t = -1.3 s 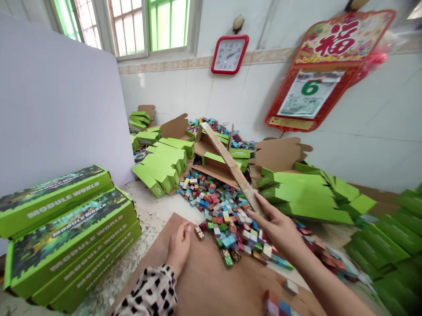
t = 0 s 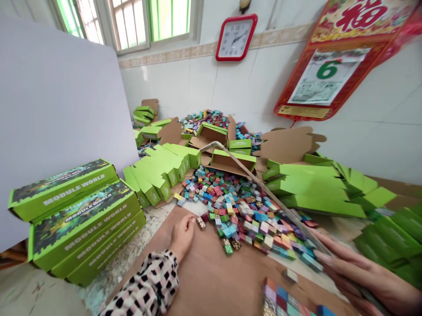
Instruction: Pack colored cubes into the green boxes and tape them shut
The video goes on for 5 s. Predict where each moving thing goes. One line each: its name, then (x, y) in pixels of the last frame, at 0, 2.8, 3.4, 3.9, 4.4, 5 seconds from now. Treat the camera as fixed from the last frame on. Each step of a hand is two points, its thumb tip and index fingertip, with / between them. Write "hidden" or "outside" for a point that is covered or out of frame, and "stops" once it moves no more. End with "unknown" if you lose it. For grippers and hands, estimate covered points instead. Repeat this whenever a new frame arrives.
long hooked metal bar: hidden (354, 229) (361, 238) stops
open green cardboard box: hidden (238, 162) (229, 162) (246, 147) (236, 194) outside
left hand: (193, 220)/(195, 217) (205, 214)/(206, 209) (198, 213)/(199, 207) (198, 214)/(199, 207) (227, 240)/(212, 218) (126, 271)/(130, 252)

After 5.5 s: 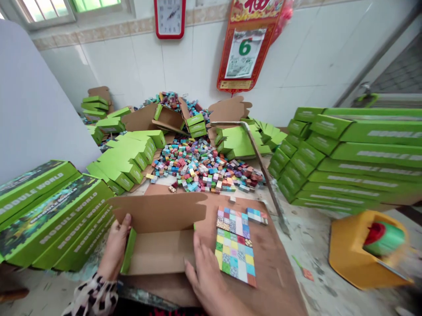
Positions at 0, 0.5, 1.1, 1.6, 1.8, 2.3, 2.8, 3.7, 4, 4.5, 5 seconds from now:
open green cardboard box: (162, 244) (164, 235) (167, 223) stops
large slab of colored cubes: (236, 259) (236, 259) (229, 260) (226, 278) (230, 277) (229, 273) (228, 265) (233, 266) (235, 267) (235, 275) (232, 275)
smaller slab of colored cubes: (233, 225) (231, 218) (226, 226) (243, 247) (246, 245) (245, 248) (252, 250) (237, 228) (232, 225) stops
right hand: (188, 263)/(191, 233) (220, 231)/(216, 219) (222, 224)/(217, 211) (259, 234)/(250, 220) (273, 268)/(253, 228) (277, 284)/(228, 235) (279, 282)/(239, 232) (248, 245)/(223, 217) (249, 243)/(225, 217) (256, 296)/(225, 247) (245, 293)/(217, 246)

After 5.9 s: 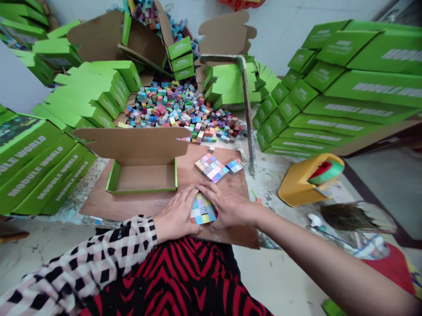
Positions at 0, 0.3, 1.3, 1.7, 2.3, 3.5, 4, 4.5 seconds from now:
large slab of colored cubes: (203, 208) (207, 208) (152, 176) (148, 177) (147, 181) (147, 178) (148, 176) (144, 178)
left hand: (198, 228)/(198, 190) (205, 227)/(200, 186) (148, 190)/(153, 155) (144, 193)/(150, 157) (147, 197)/(149, 159) (147, 181)/(148, 164) (141, 182)/(143, 166) (116, 173)/(110, 159)
right hand: (213, 227)/(197, 184) (224, 228)/(204, 186) (160, 188)/(147, 156) (149, 191)/(143, 162) (145, 197)/(145, 161) (143, 199)/(150, 166) (146, 203)/(149, 181) (150, 178)/(151, 170)

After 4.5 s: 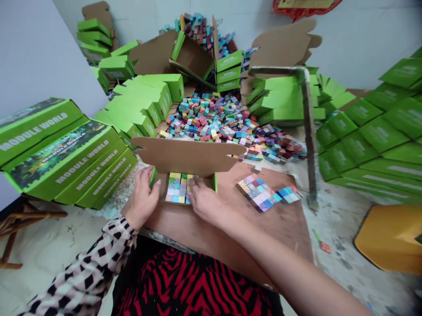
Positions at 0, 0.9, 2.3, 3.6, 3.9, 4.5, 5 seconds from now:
open green cardboard box: (183, 178) (183, 180) (194, 182) (191, 183) stops
smaller slab of colored cubes: (258, 192) (258, 192) (258, 192) (250, 193) (249, 215) (246, 213) (253, 218)
left hand: (158, 180)/(154, 165) (157, 187)/(155, 174) (162, 190)/(160, 174) (162, 188)/(156, 174) (161, 190)/(154, 175) (157, 192)/(151, 179) (155, 192)/(151, 180)
right hand: (190, 191)/(188, 181) (200, 193)/(198, 184) (188, 184)/(191, 189) (244, 202)/(254, 184) (246, 226)/(252, 199) (243, 224)/(257, 206) (273, 216)/(273, 199)

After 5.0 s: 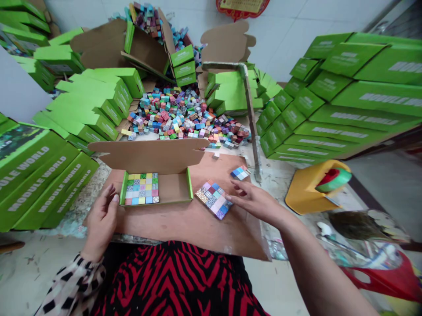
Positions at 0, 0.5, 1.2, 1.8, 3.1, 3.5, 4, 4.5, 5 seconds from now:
smaller slab of colored cubes: (214, 199) (210, 195) (213, 197) (214, 197) (168, 184) (166, 186) (168, 187) (168, 184) (168, 183)
left hand: (118, 195)/(114, 184) (126, 196)/(118, 183) (131, 198)/(123, 184) (132, 198)/(124, 184) (129, 200)/(124, 184) stops
right hand: (227, 194)/(228, 180) (208, 205)/(215, 190) (214, 211)/(217, 193) (211, 209)/(217, 193) (170, 195)/(167, 176) (170, 197)/(166, 180) (171, 194)/(162, 180) (172, 192)/(173, 187) (159, 193)/(160, 193)

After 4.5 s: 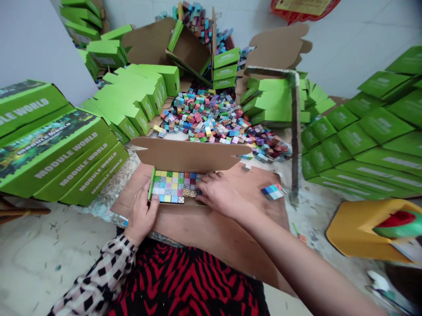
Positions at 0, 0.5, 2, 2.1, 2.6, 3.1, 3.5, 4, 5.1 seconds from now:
left hand: (155, 195)/(151, 178) (155, 196)/(152, 179) (155, 196)/(152, 180) (156, 196)/(152, 180) (156, 196)/(152, 180) (156, 197)/(152, 180) (156, 196)/(152, 179) (156, 195)/(151, 178) (188, 191)/(189, 185)
right hand: (198, 196)/(200, 191) (186, 194)/(184, 194) (185, 194)/(183, 196) (185, 194)/(185, 198) (185, 195)/(185, 198) (188, 195)/(188, 196) (199, 196)/(204, 197) (194, 190)/(202, 194) (216, 190)/(209, 184)

